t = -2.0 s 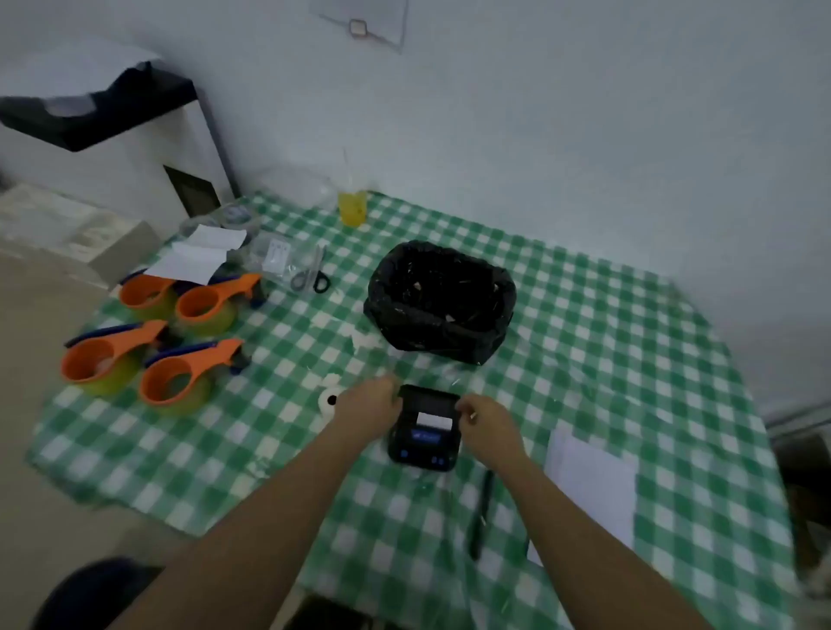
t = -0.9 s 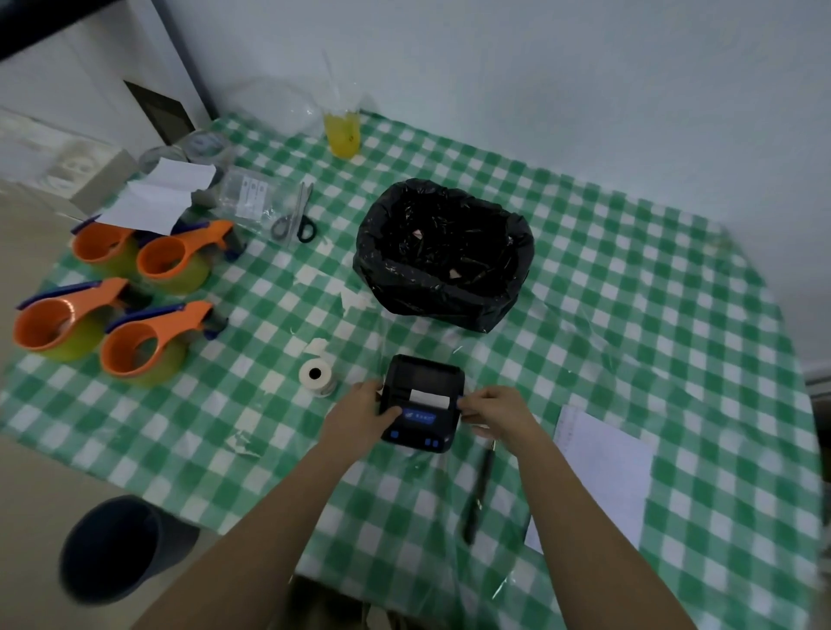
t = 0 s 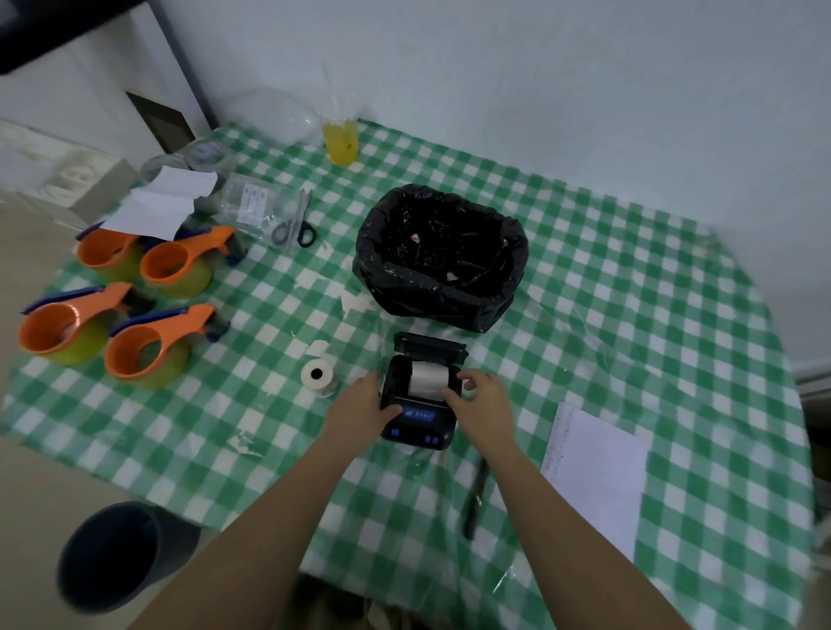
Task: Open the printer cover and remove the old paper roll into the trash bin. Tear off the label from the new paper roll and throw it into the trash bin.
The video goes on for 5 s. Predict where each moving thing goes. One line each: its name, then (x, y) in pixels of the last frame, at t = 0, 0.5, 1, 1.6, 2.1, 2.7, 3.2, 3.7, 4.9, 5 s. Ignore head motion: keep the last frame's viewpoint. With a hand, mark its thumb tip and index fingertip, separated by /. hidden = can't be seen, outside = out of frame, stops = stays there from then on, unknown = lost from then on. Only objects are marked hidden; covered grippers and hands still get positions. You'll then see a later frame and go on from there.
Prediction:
small used white paper roll: (428, 379) (418, 381) (416, 376) (465, 210) (455, 264) stops
full white paper roll: (319, 378) (319, 378) (319, 378) hidden hidden (370, 327) (398, 304) (412, 316) (406, 342) (404, 343)
red-bordered white sticker label: hidden hidden hidden hidden hidden (369, 318) (398, 292) (412, 295) (412, 318) (410, 319)
left hand: (400, 403)/(379, 375) (386, 374)/(379, 361) (377, 363)/(375, 352) (372, 305)/(371, 295) (329, 396)/(330, 352) (361, 322)/(367, 300) (381, 298)/(390, 284) (400, 291)/(406, 290) (401, 324)/(399, 320) (397, 329)/(404, 324)
right hand: (445, 387)/(457, 376) (434, 392)/(436, 389) (426, 379)/(431, 379) (459, 235)/(465, 229) (390, 345)/(380, 345) (379, 326)/(368, 307) (409, 295)/(398, 280) (428, 292)/(418, 293) (420, 315)/(406, 321) (421, 318)/(405, 321)

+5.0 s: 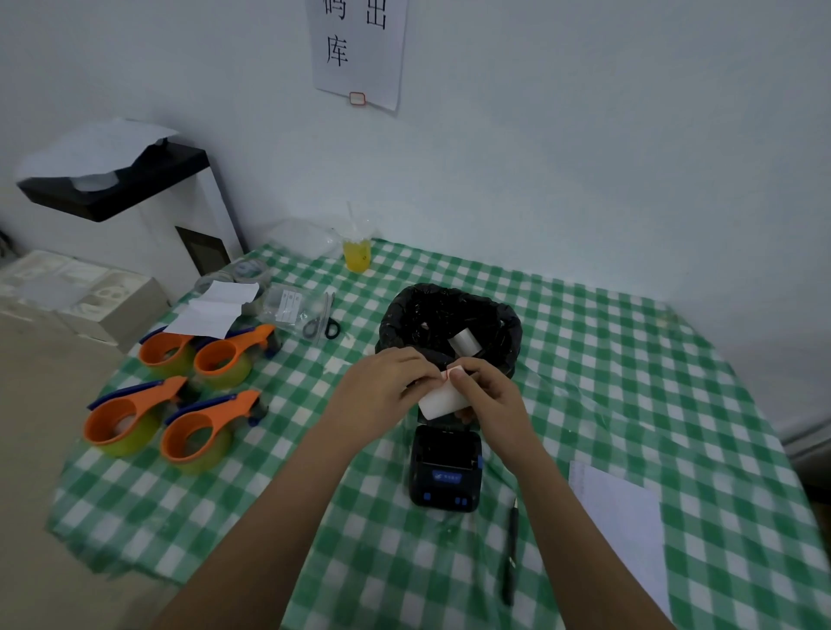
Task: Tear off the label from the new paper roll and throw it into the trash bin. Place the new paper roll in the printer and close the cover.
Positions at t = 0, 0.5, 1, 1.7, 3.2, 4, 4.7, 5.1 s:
full white paper roll: (443, 395) (441, 397) (435, 397) (436, 374) (433, 374) (419, 339) (423, 328) (433, 348)
red-bordered white sticker label: (448, 374) (445, 375) (432, 372) (438, 375) (441, 385) (470, 325) hidden hidden
left hand: (442, 378)/(443, 379) (430, 366)/(433, 370) (421, 360)/(427, 368) (422, 355)/(431, 349) (431, 360)/(429, 346) (414, 331)/(408, 321) (416, 323)/(412, 316) (423, 332)/(428, 326)
right hand: (455, 373)/(442, 377) (452, 380)/(442, 376) (444, 395)/(440, 374) (455, 391)/(448, 364) (456, 375)/(451, 381) (481, 322)/(478, 323) (471, 301)/(463, 297) (428, 363)/(429, 341)

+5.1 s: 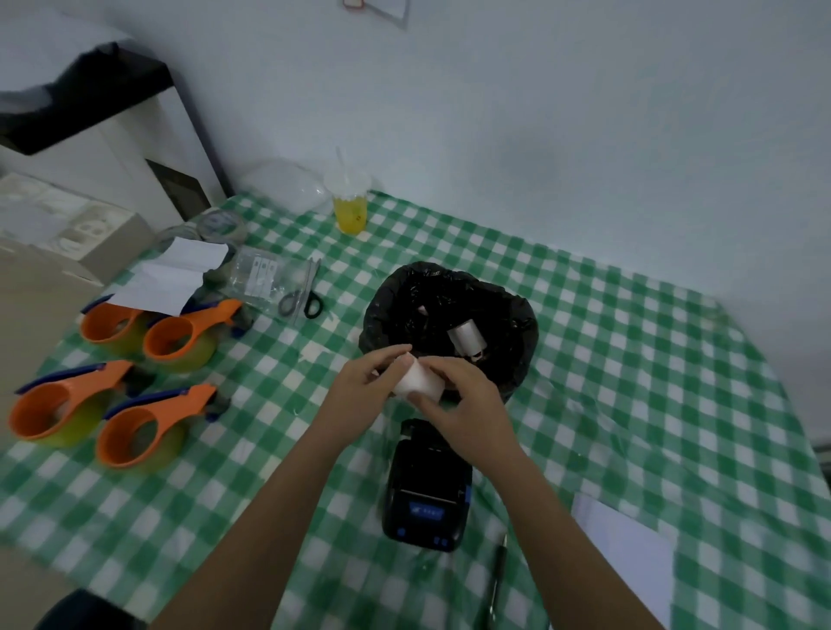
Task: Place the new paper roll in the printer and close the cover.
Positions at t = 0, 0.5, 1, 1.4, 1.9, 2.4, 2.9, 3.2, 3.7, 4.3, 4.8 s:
full white paper roll: (417, 379) (428, 427) (442, 492) (450, 495) (438, 472) (432, 471) (440, 473) (439, 472) (438, 478) (437, 488) (437, 488)
left hand: (407, 352)/(417, 341) (449, 456)/(428, 398) (443, 523)/(451, 445) (421, 501)/(434, 460) (398, 473)/(405, 452) (390, 459)/(399, 447) (397, 444)/(402, 434) (407, 436)/(422, 402) (401, 461)/(423, 434) (395, 490)/(416, 455) (404, 465)/(411, 453)
right hand: (410, 394)/(415, 361) (455, 420)/(442, 422) (457, 503)/(457, 466) (447, 514)/(463, 491) (433, 479)/(459, 472) (430, 479)/(450, 480) (439, 494)/(448, 478) (437, 495)/(441, 486) (434, 500)/(433, 505) (437, 490)/(436, 485) (462, 480)/(474, 488)

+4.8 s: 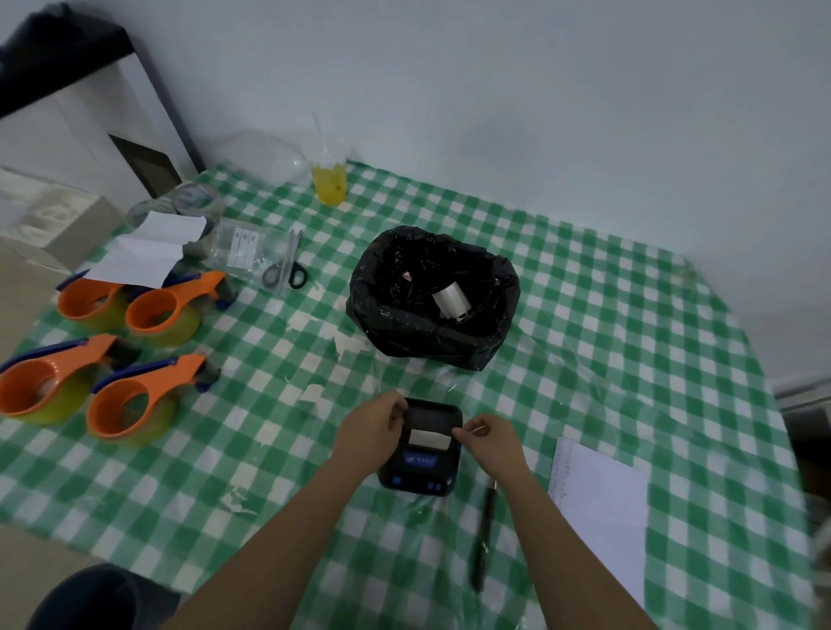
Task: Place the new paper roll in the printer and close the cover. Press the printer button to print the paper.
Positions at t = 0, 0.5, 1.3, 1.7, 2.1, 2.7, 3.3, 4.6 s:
left hand: (397, 418)/(402, 407) (405, 421)/(389, 402) (403, 420)/(384, 404) (383, 441)/(388, 419) (396, 480)/(386, 430) stops
right hand: (452, 429)/(464, 436) (453, 428)/(466, 435) (450, 432)/(473, 444) (472, 453)/(467, 449) (460, 475)/(462, 445) (462, 481)/(462, 446) (454, 490)/(458, 452) (437, 492)/(457, 455)

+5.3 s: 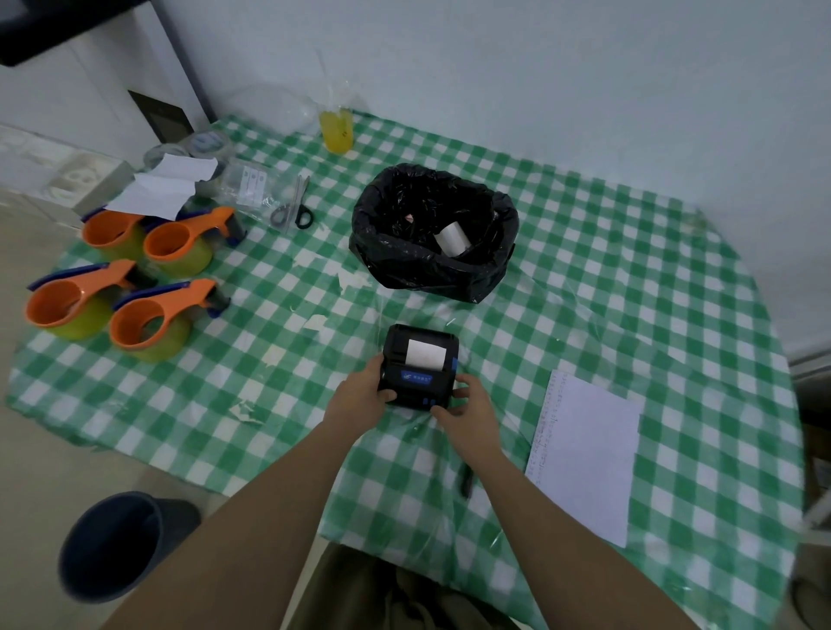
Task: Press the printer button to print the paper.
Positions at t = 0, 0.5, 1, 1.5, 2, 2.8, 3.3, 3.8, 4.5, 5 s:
left hand: (389, 390)/(385, 351) (391, 392)/(382, 345) (391, 401)/(383, 346) (382, 377)/(367, 346) (378, 383)/(367, 354) (382, 378)/(371, 351) (380, 368)/(373, 344) (385, 360)/(383, 339) stops
right hand: (432, 407)/(451, 375) (436, 409)/(453, 375) (431, 404)/(451, 375) (433, 401)/(452, 375) (433, 400)/(453, 375) (450, 385)/(455, 364) (449, 379)/(453, 360) (457, 374)/(457, 358) (461, 371)/(455, 357) (460, 368)/(455, 355)

